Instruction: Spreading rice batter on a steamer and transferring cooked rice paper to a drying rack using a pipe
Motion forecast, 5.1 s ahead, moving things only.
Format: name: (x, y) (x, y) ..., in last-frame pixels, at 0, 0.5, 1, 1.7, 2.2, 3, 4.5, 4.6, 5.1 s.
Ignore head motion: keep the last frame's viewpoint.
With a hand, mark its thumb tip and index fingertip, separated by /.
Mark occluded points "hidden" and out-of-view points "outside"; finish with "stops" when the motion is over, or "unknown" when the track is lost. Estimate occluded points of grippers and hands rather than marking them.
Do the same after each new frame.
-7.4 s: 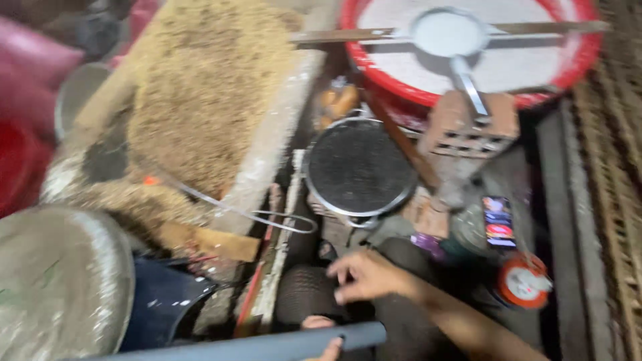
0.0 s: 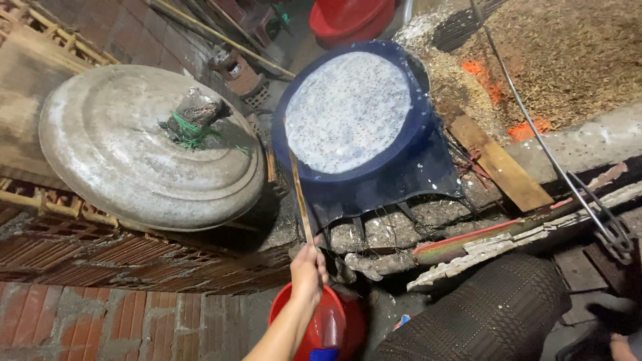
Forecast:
gray plastic pipe: hidden hidden (540, 136) (322, 167) (335, 166) (340, 164) (387, 145) (402, 139) (448, 127)
thin bamboo stick: (301, 199) (305, 215) (313, 194) (313, 177) (325, 132) (305, 170) (318, 174) (318, 172) (327, 169)
speckled rice paper sheet: (348, 112) (348, 112) (348, 112) (348, 112) (356, 119) (358, 119) (369, 103) (374, 98) (408, 86)
left hand: (313, 247)/(318, 239) (316, 272)/(322, 264) (317, 218)/(323, 211) (327, 216)/(326, 200) (327, 213)/(326, 191) (325, 243)/(319, 226) (334, 249)/(330, 232) (335, 249)/(330, 231) (341, 249)/(337, 230)

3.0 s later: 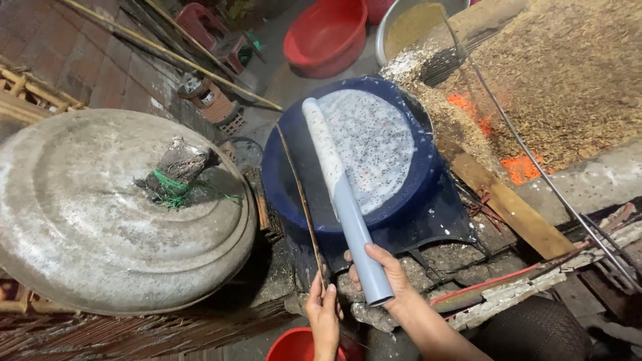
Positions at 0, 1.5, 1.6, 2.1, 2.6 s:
gray plastic pipe: (345, 201) (400, 181) (416, 175) (465, 163) (502, 164)
thin bamboo stick: (303, 206) (316, 209) (316, 207) (327, 203) (342, 202)
speckled rice paper sheet: (361, 152) (375, 137) (380, 132) (416, 120) (446, 114)
left hand: (331, 286)/(321, 266) (340, 292)/(333, 271) (341, 292)/(333, 271) (348, 291)/(341, 269) (361, 293)/(353, 270)
right hand: (367, 246)/(349, 246) (433, 229)/(400, 217) (450, 226)/(412, 213) (501, 224)/(456, 207) (534, 235)/(486, 212)

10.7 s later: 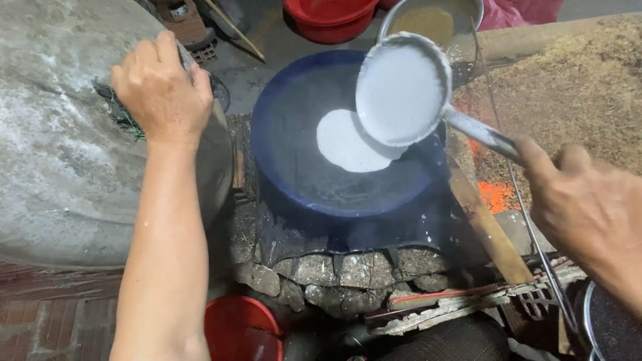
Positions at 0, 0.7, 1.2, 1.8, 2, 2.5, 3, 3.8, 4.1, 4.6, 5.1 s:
large round metal lid: (85, 125) (103, 126) (90, 126) (94, 122) (87, 124) (107, 124) (98, 125) (109, 123) (105, 125) stops
metal ladle: (403, 92) (342, 168) (321, 121) (363, 104) (317, 103) (374, 160) (323, 90) (375, 101) (319, 89) (351, 172) (362, 92)
right hand: (533, 164)/(529, 137) (456, 233)/(442, 206) (410, 177)/(401, 158) (444, 161)/(438, 144) (403, 160)/(391, 140) (492, 230)/(478, 202) (399, 151)/(391, 130) (453, 164)/(449, 148) (393, 148)/(386, 130) (470, 238)/(454, 211) (440, 150)/(435, 132)

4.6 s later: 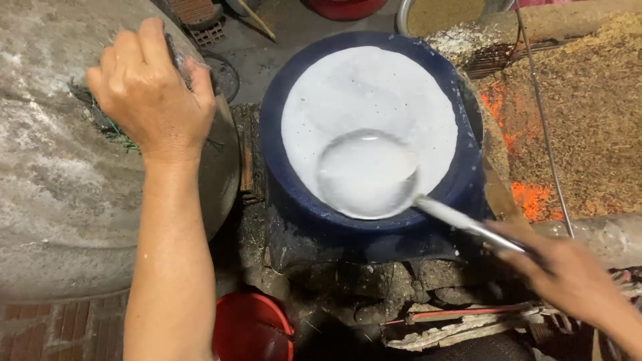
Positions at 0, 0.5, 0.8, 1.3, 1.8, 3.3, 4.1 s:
large round metal lid: (85, 138) (80, 137) (82, 137) (78, 141) (71, 139) (78, 139) (81, 139)
metal ladle: (369, 174) (385, 84) (364, 168) (386, 178) (381, 94) (347, 183) (393, 170)
right hand: (506, 258)/(487, 224) (475, 155)/(470, 132) (500, 252)/(482, 218) (534, 260)/(517, 231) (475, 169)/(470, 148) (484, 264)/(466, 231) (530, 260)/(514, 226)

